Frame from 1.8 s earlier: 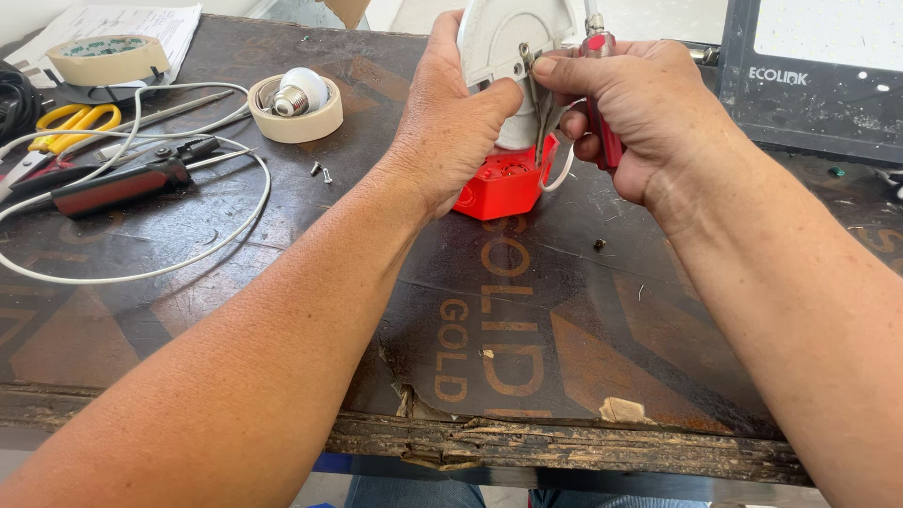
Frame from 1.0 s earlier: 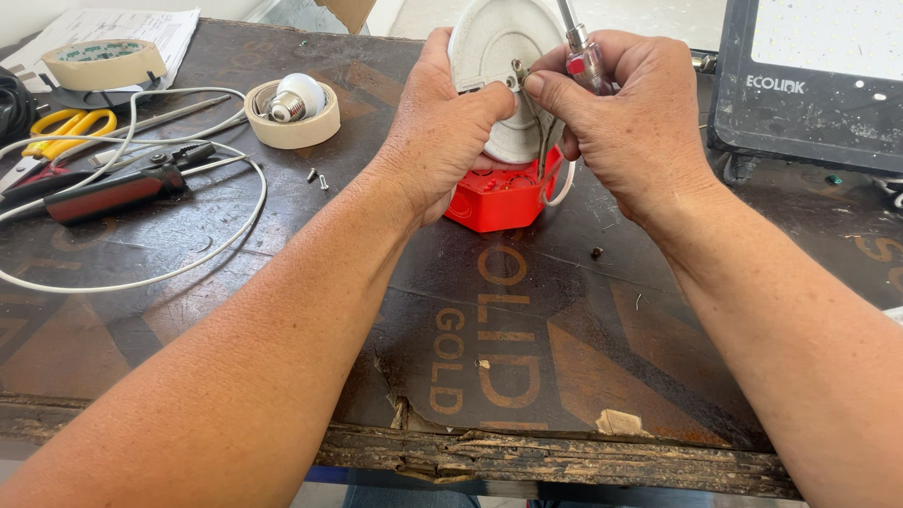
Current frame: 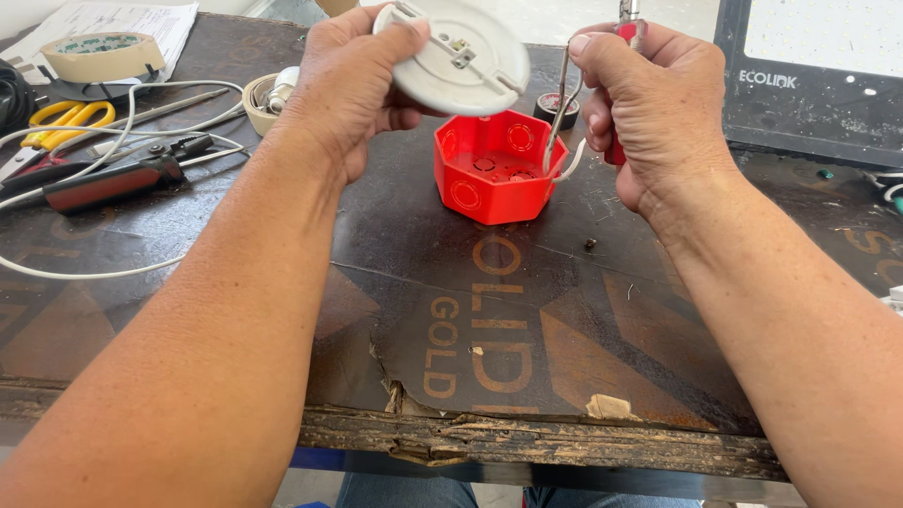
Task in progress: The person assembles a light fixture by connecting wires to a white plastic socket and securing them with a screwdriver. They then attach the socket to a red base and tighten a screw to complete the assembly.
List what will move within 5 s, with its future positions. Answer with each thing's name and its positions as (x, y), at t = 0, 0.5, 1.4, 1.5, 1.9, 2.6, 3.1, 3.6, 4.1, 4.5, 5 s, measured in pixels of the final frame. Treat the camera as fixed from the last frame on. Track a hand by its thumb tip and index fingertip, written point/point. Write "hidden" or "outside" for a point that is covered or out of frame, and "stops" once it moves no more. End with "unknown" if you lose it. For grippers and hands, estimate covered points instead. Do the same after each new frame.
white round lamp socket: (451, 56) (487, 76) (421, 153) (416, 168) (405, 170) (493, 73) (509, 65) (514, 62) (518, 61) (521, 62) (521, 73)
red-handled screwdriver: (626, 40) (621, 38) (599, 50) (593, 53) (591, 56) (578, 52) (563, 55) (567, 51) (575, 48) (581, 51) (574, 61)
white two-core electrical wire: (547, 167) (544, 167) (557, 168) (558, 167) (562, 163) (559, 166) (558, 164) (559, 165) (559, 164) (561, 165) (570, 171)
left hand: (418, 29)/(427, 25) (453, 53)/(440, 15) (399, 63)/(375, 89) (398, 82)/(374, 106) (382, 150)/(383, 145) (463, 52)/(468, 19) (485, 54)/outside (482, 57)/outside (487, 52)/outside (491, 48)/outside (505, 90)/(511, 24)
right hand: (578, 52)/(582, 57) (574, 50)/(571, 52) (554, 64)/(554, 68) (549, 69)/(553, 73) (546, 73)/(550, 75) (536, 72)/(541, 69) (520, 77)/(529, 75) (515, 73)/(527, 71) (523, 72)/(532, 67) (531, 78)/(539, 77) (530, 92)/(537, 92)

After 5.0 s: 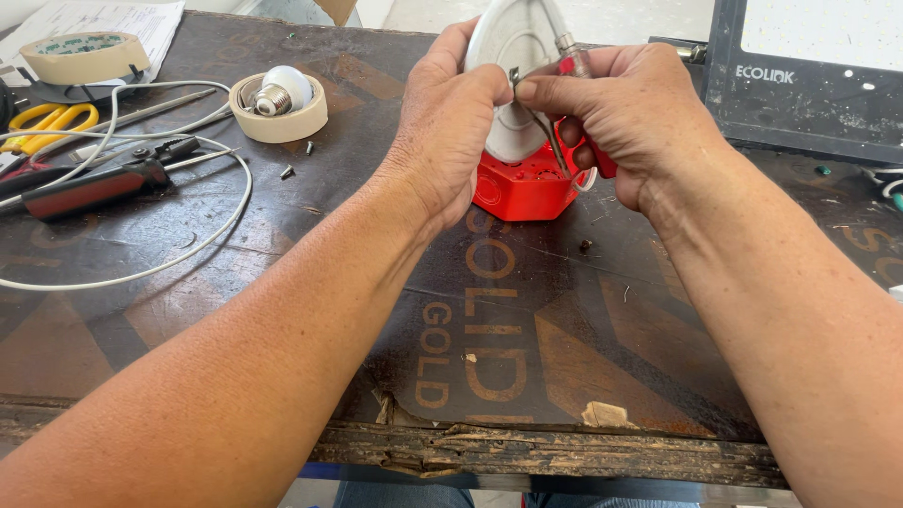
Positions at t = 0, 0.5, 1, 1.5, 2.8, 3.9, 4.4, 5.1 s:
white round lamp socket: (516, 73) (526, 66) (516, 56) (515, 54) (515, 58) (519, 61) (520, 60) (518, 69)
red-handled screwdriver: (571, 61) (606, 58) (604, 46) (630, 41) (680, 128) (674, 131) (674, 130) (652, 140)
white two-core electrical wire: (567, 174) (564, 174) (550, 171) (542, 176) stops
left hand: (501, 90)/(507, 22) (509, 77)/outside (511, 64)/outside (506, 58)/outside (508, 66)/(476, 3) (513, 70)/(487, 5) (522, 91)/(499, 20) (509, 90)/(494, 6)
right hand: (526, 93)/(533, 93) (535, 72)/(564, 56) (520, 66)/(557, 40) (517, 59)/outside (669, 166)/(658, 118) (656, 163)/(650, 111) (658, 155)/(643, 106) (628, 169)/(630, 115)

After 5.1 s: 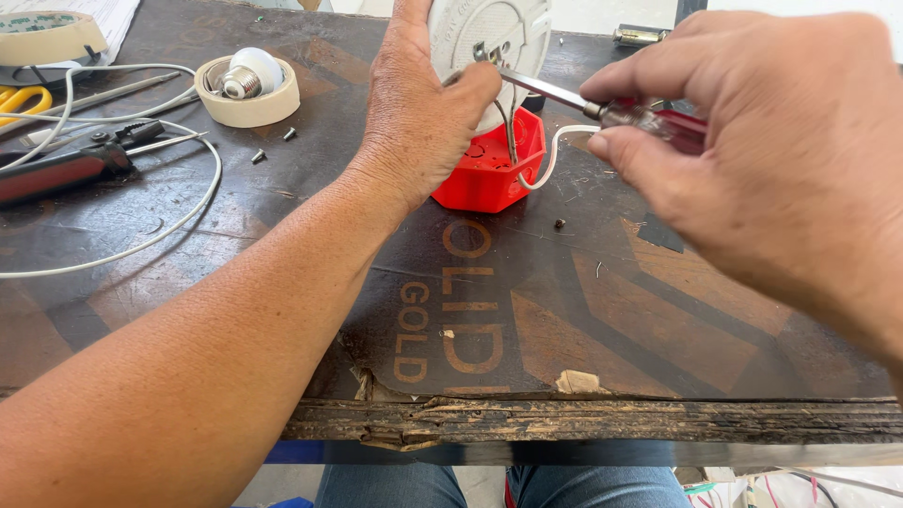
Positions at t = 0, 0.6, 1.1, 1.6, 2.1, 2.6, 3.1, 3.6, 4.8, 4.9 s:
white round lamp socket: (490, 49) (497, 56) (488, 49) (474, 38) (482, 45) (479, 47) (479, 52) (470, 52) (483, 55) (485, 56)
red-handled screwdriver: (618, 114) (631, 149) (619, 124) (594, 136) (608, 149) (595, 139) (608, 108) (601, 91) (602, 145) (600, 144)
left hand: (482, 71)/outside (484, 77)/outside (471, 82)/outside (468, 65)/outside (472, 69)/outside (466, 66)/outside (470, 69)/outside (463, 56)/outside (465, 67)/outside (464, 70)/outside
right hand: (595, 143)/(596, 90) (643, 108)/(607, 166) (605, 142)/(638, 129) (591, 134)/(592, 175) (628, 122)/(623, 173) (601, 120)/(592, 166) (596, 141)/(643, 101) (588, 127)/(624, 89) (594, 163)/(600, 151) (590, 161)/(597, 151)

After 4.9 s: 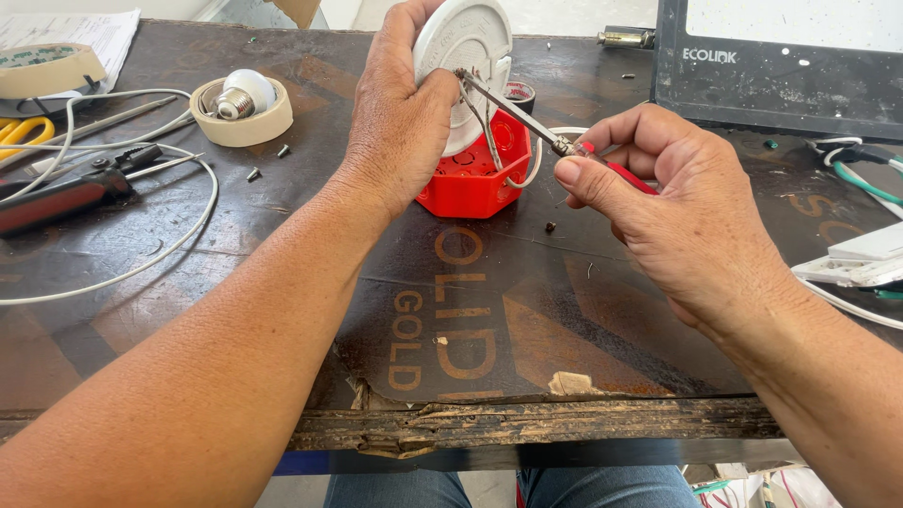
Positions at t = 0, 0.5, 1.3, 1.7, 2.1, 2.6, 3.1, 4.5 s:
white round lamp socket: (463, 71) (464, 67) (468, 64) (464, 64) (466, 65) (452, 63) (446, 68) (444, 66)
red-handled screwdriver: (576, 151) (575, 144) (569, 140) (576, 137) (579, 135) (575, 112) (555, 133) (553, 136)
white two-core electrical wire: (499, 167) (501, 168) (496, 167) (501, 166) (504, 166) (490, 163) (489, 165) (481, 164)
right hand: (566, 168)/(574, 158) (557, 160)/(572, 150) (563, 144)/(583, 159) (565, 148)/(602, 153) (564, 169)/(609, 125) (579, 128)/(621, 127) (557, 168)/(585, 147) (567, 147)/(585, 183)

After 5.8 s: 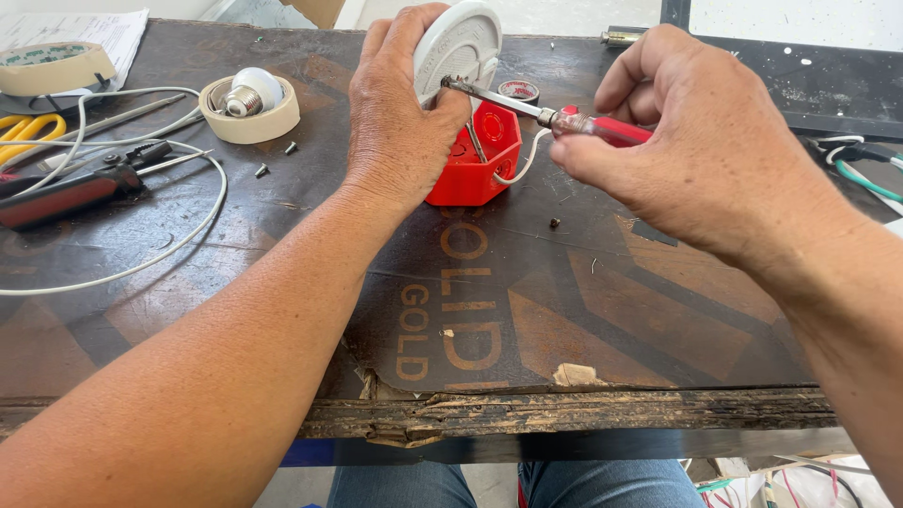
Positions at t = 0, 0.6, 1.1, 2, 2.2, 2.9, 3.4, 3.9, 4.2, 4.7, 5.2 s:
white round lamp socket: (457, 68) (449, 68) (448, 66) (445, 66) (444, 69) (444, 69) (443, 70) (386, 61) (403, 64) (434, 67) (438, 72)
red-handled screwdriver: (563, 121) (559, 121) (556, 132) (560, 105) (551, 112) (543, 131) (546, 123) (605, 274) (589, 255) stops
white two-core electrical wire: (484, 161) (479, 160) (481, 159) (484, 158) (479, 157) (475, 160) (472, 160) (473, 144) (473, 144) (477, 155) (479, 153)
left hand: (450, 92)/(447, 17) (443, 91)/(437, 17) (444, 91)/(436, 15) (444, 89)/(433, 18) (441, 90)/(433, 20) (443, 90)/(434, 23) (442, 91)/(433, 25) (379, 47)/(352, 17) (371, 35)/(379, 23) (390, 29)/(409, 25) (398, 21)/(424, 25)
right hand: (569, 151)/(606, 132) (566, 154)/(597, 111) (565, 99)/(568, 171) (560, 131)/(589, 95) (563, 122)/(582, 153) (533, 145)/(567, 148) (535, 139)/(560, 171) (621, 290)/(634, 271) (599, 192)/(600, 178) (461, 38)/(451, 34) (456, 50)/(464, 56)

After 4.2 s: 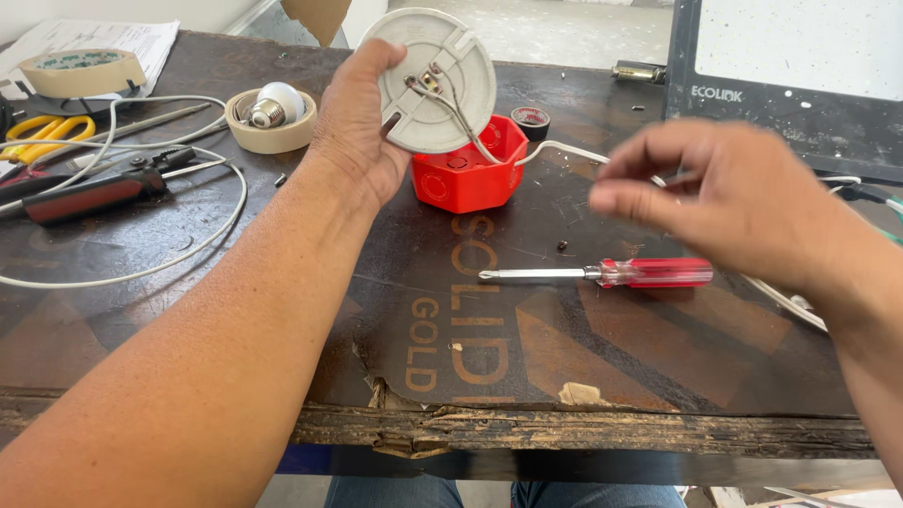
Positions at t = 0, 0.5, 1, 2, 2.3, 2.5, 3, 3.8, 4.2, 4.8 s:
white round lamp socket: (425, 80) (454, 85) (458, 90) (459, 93) (458, 93) (460, 95) (459, 90) (454, 107) (462, 120) (462, 120)
left hand: (397, 52)/(404, 41) (415, 48)/(432, 44) (423, 40)/(446, 45) (402, 32)/(431, 40) (408, 33)/(439, 41) (436, 46)/(449, 49) (458, 72)/(445, 48) (447, 73)/(425, 29) (474, 63)/(457, 62) (476, 59)/(467, 60)
right hand: (610, 208)/(610, 196) (485, 60)/(475, 55) (480, 71)/(486, 76) (500, 74)/(513, 90) (492, 82)/(506, 88) (488, 81)/(508, 78) (488, 87)/(509, 89) (498, 78)/(505, 84) (491, 78)/(498, 85) (483, 86)/(491, 90)

